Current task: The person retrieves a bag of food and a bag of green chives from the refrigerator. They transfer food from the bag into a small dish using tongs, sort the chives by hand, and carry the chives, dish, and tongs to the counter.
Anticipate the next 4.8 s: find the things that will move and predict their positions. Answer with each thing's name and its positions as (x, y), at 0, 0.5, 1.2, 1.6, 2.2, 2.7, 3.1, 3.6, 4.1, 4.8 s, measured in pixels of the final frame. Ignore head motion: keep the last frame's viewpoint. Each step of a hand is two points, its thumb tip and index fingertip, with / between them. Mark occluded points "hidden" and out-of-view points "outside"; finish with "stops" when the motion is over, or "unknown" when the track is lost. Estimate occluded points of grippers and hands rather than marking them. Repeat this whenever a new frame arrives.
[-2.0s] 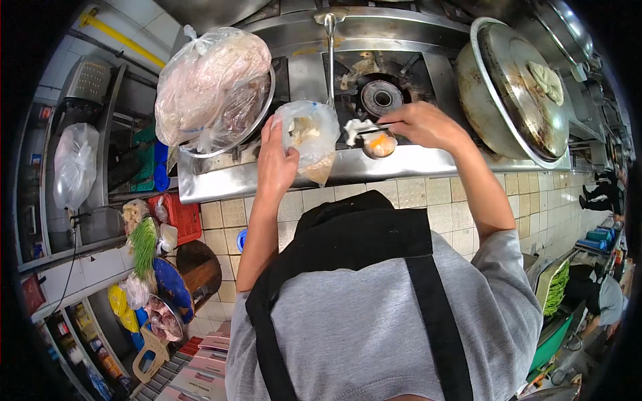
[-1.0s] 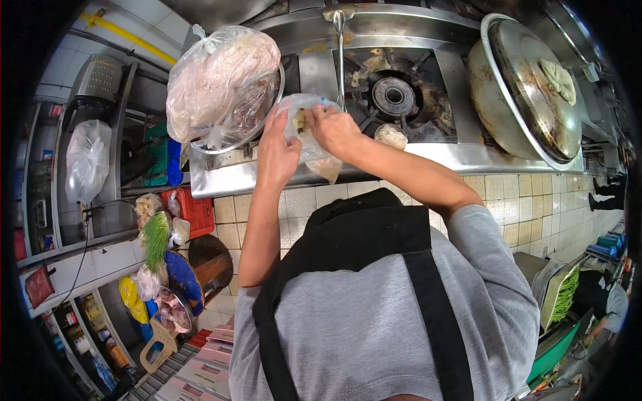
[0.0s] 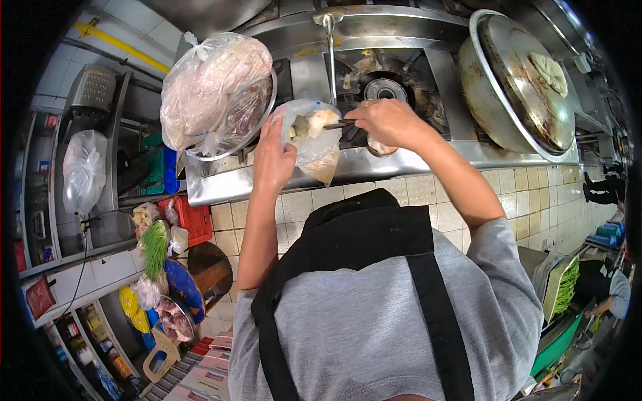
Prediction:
metal tongs: (343, 123) (399, 139) (398, 139) (393, 143) (404, 141) (305, 114) (278, 115) (348, 88) (376, 87) (386, 85)
small clear plastic bag of pale food: (310, 140) (315, 139) (314, 142) (318, 140) (316, 141) (309, 161) (304, 154) (342, 140) (356, 132) (357, 123)
white and orange piece of food: (319, 121) (381, 137) (381, 137) (382, 136) (386, 135) stops
left hand: (286, 144)/(280, 113) (296, 144)/(288, 116) (290, 150)/(295, 121) (292, 144)/(299, 115) (288, 145)/(296, 117) (290, 138)/(295, 126) (315, 183)/(297, 149) (322, 159)/(318, 129) (328, 149)/(331, 115) (326, 140)/(332, 106)
right hand: (361, 123)/(350, 117) (417, 137)/(408, 135) (414, 145)/(405, 130) (413, 153)/(400, 140) (420, 153)/(414, 137) (309, 152)/(310, 120) (300, 144)/(305, 140) (361, 127)/(357, 121) (379, 124)/(370, 117) (385, 121)/(380, 115)

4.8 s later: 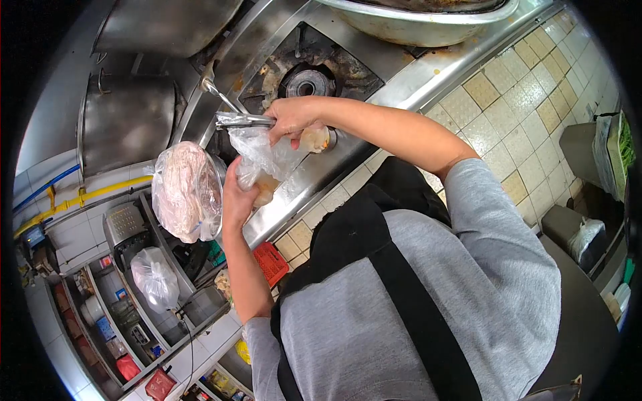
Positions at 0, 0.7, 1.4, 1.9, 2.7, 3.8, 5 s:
metal tongs: (247, 120) (241, 127) (243, 121) (232, 136) (238, 173) (183, 173) (356, 72)
small clear plastic bag of pale food: (261, 160) (264, 164) (260, 160) (261, 165) (259, 194) (236, 204) (261, 190)
left hand: (255, 187)/(242, 159) (257, 189)/(241, 162) (255, 187)/(242, 158) (262, 188)/(247, 165) (256, 200)/(244, 191) (242, 220)/(217, 204) (260, 213)/(242, 208)
right hand: (270, 147)/(267, 143) (268, 150)/(267, 146) (270, 146)/(268, 143) (261, 155)/(260, 149) (267, 174)/(272, 163) (214, 164)/(219, 151) (368, 79)/(383, 72)

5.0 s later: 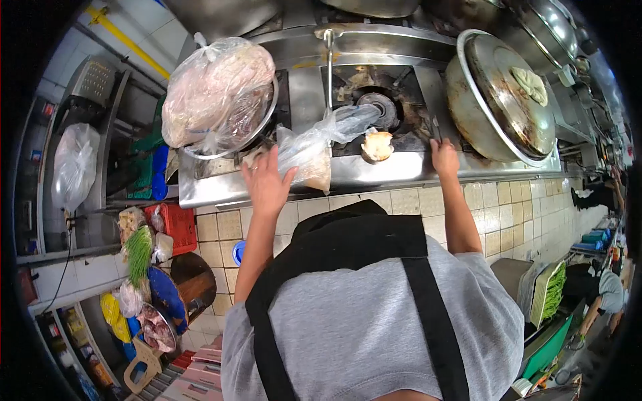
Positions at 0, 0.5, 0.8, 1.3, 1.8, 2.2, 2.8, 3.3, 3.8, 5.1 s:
small clear plastic bag of pale food: (313, 150) (303, 160) (296, 160) (305, 153) (311, 153) (324, 152) (314, 164) (294, 171) (292, 167) (306, 346)
left hand: (291, 169)/(278, 151) (274, 169)/(278, 160) (267, 187)/(264, 178) (336, 194)/(343, 187) (299, 143)/(311, 132) (287, 154)/(309, 144) (300, 169)/(301, 142) (285, 187)/(282, 186) (287, 160)/(296, 171) (307, 352)/(300, 357)
right hand: (433, 140)/(442, 144) (326, 145)/(308, 134) (344, 120)/(342, 119) (316, 107)/(313, 106) (318, 168)/(322, 150) (319, 138)/(314, 141) (314, 162)/(317, 163) (304, 135)/(305, 144) (308, 172)/(307, 163) (301, 335)/(305, 332)

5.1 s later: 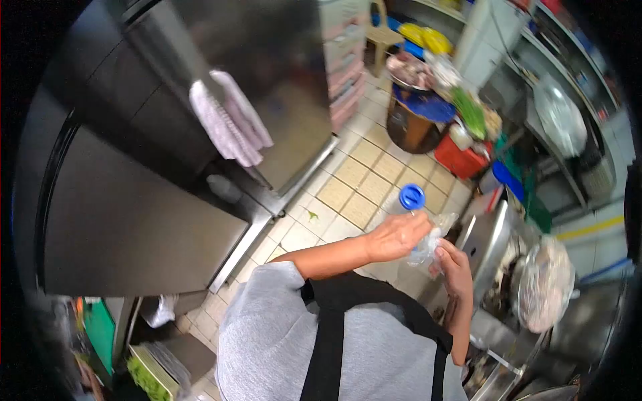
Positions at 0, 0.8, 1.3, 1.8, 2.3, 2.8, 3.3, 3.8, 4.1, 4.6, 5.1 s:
small clear plastic bag of pale food: (429, 245) (218, 178) (213, 156) (215, 25) (205, 14) (197, 17) hidden hidden hidden hidden hidden
steel refrigerator door: (256, 90) (217, 47) (333, 36) (386, 35) (387, 40) (380, 37) (386, 34) (387, 36) (381, 36) (329, 42) (263, 43)
clear plastic bag of green chives: hidden hidden (230, 2) (230, 2) (230, 2) (230, 2) (242, 2) (238, 21) (224, 55) (184, 93) (156, 202)
left hand: (419, 237)/(424, 230) (208, 176)/(206, 174) (203, 158)/(206, 159) (192, 33)/(195, 31) (192, 8)/(195, 7) (272, 80)/(273, 80) (231, 13)/(231, 3) (221, 42)/(221, 40) (213, 79)/(212, 74) (178, 133)/(178, 123) (183, 248)/(178, 238)
right hand: (438, 249)/(429, 249) (184, 73)/(193, 62) (363, 76)/(364, 67) (435, 67)/(442, 67) (435, 76)/(442, 77) (438, 73)/(444, 74) (436, 70)/(440, 70) (436, 68)/(439, 69) (430, 59)/(432, 60) (386, 48)/(385, 44) (233, 16)/(235, 4)

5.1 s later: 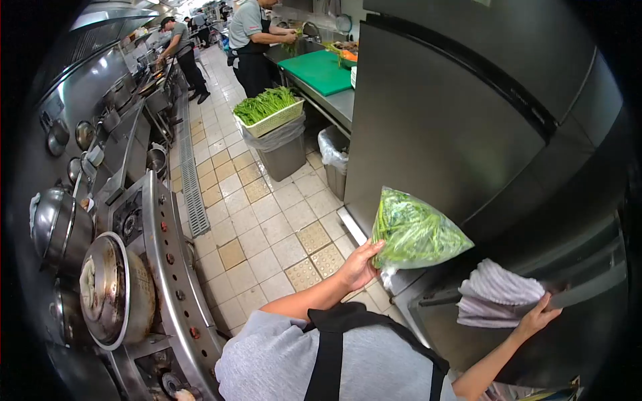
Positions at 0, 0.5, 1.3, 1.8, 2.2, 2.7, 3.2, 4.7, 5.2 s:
clear plastic bag of green chives: (416, 233) (406, 258) (294, 200) (299, 184) (292, 186) (283, 186) (276, 189) (270, 185) (285, 180)
left hand: (380, 242)/(389, 236) (383, 252)/(388, 252) (283, 178)/(285, 171) (280, 172)/(284, 172) (290, 176)/(293, 179) (290, 185)/(292, 172) (280, 177)/(281, 166) (286, 193)/(285, 191) (266, 172)/(267, 163)
right hand: (550, 295)/(563, 293) (400, 281)/(401, 261) (295, 185)/(299, 186) (307, 175)/(305, 172) (296, 177)/(296, 171) (298, 163)/(296, 162) (287, 183)/(292, 179) (291, 208)/(287, 201) (279, 181)/(276, 179)

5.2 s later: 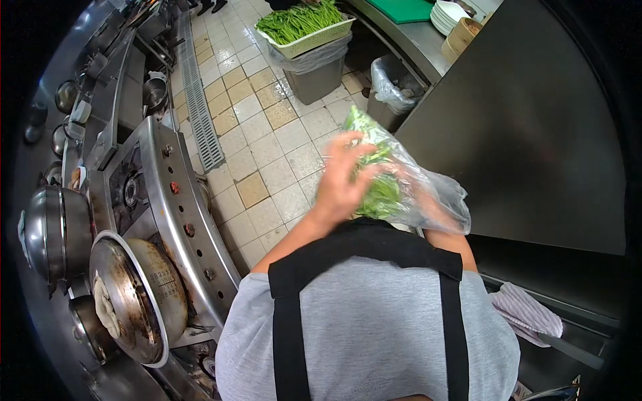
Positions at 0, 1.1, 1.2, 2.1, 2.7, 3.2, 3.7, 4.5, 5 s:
clear plastic bag of green chives: (391, 175) (366, 63) (364, 48) outside outside outside outside hidden hidden
left hand: (374, 169)/(372, 150) (307, 38)/(306, 46) (308, 16)/(307, 24) outside outside outside (360, 44)/(360, 39) (393, 193)/(394, 193) (414, 319)/(413, 318)
right hand: (374, 166)/(364, 157) (392, 74)/(382, 65) (393, 62)/(385, 52) outside outside outside (398, 69)/(403, 63) (351, 257)/(355, 263) (323, 343)/(322, 347)

